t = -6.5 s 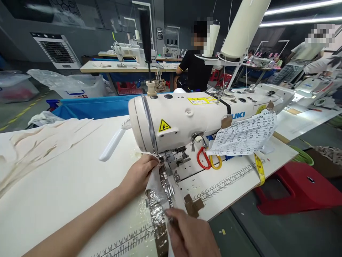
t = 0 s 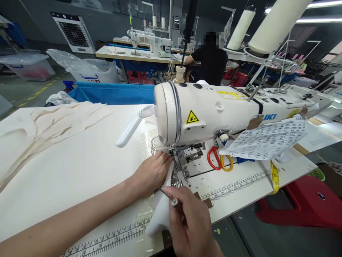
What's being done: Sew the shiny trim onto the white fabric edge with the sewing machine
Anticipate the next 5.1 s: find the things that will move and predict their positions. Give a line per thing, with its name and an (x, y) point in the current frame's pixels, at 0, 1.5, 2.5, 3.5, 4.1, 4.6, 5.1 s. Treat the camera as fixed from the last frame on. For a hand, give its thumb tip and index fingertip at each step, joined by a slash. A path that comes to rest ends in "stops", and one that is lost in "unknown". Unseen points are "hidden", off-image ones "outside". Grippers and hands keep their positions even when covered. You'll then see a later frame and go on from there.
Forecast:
sheer white fabric piece: (163, 203) (167, 186) stops
wooden-handled awl: (170, 198) (180, 175) stops
left hand: (168, 165)/(171, 163) (170, 157)/(171, 161) stops
right hand: (173, 207)/(164, 191) (184, 181)/(179, 171) (185, 181)/(179, 170) (185, 180)/(180, 170) (185, 180)/(180, 171) (184, 182)/(180, 171) (182, 180)/(180, 170)

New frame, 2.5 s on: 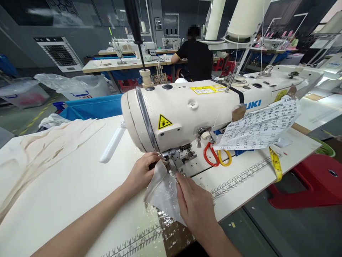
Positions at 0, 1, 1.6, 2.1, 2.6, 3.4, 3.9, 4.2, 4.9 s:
sheer white fabric piece: (164, 193) (164, 192) (164, 193) (164, 192) (163, 192) (177, 218) (177, 216) (178, 215) (176, 204)
wooden-handled awl: (176, 179) (176, 179) (177, 179) (176, 179) (176, 178) (194, 222) (189, 213) (187, 206) (178, 199)
left hand: (163, 162)/(164, 165) (164, 163)/(165, 164) (163, 162)/(162, 165) (163, 161)/(161, 165) (162, 161)/(160, 166) (165, 179)/(170, 167) (164, 183)/(170, 167) (164, 181)/(169, 165) (169, 194)/(174, 173)
right hand: (181, 184)/(176, 174) (181, 184)/(176, 174) (181, 184)/(176, 175) (180, 185)/(176, 174) (179, 184)/(176, 173) (201, 230)/(190, 215) (198, 222)/(185, 205) (197, 212)/(185, 200) (192, 208)/(179, 196)

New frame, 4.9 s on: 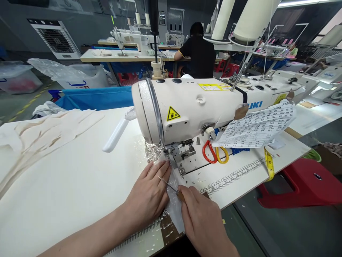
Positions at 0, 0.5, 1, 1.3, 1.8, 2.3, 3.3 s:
sheer white fabric piece: (174, 196) (169, 187) (164, 182) (165, 172) (158, 160) (154, 153) (148, 141)
wooden-handled awl: (176, 191) (171, 184) (176, 190) (186, 199) (203, 198) (204, 198) (173, 191)
narrow shiny white trim strip: hidden hidden (174, 176) (179, 181) (187, 200) (188, 201) (168, 170)
left hand: (167, 187)/(173, 167) (164, 176)/(169, 162) (160, 171)/(167, 161) (168, 181)/(172, 166) (170, 182)/(172, 166) (170, 184)/(173, 168) (164, 172)/(168, 162)
right hand: (189, 200)/(178, 189) (182, 192)/(172, 183) (183, 197)/(172, 187) (190, 203)/(181, 192) (197, 197)/(191, 199) (197, 197)/(191, 193) (169, 184)/(165, 177)

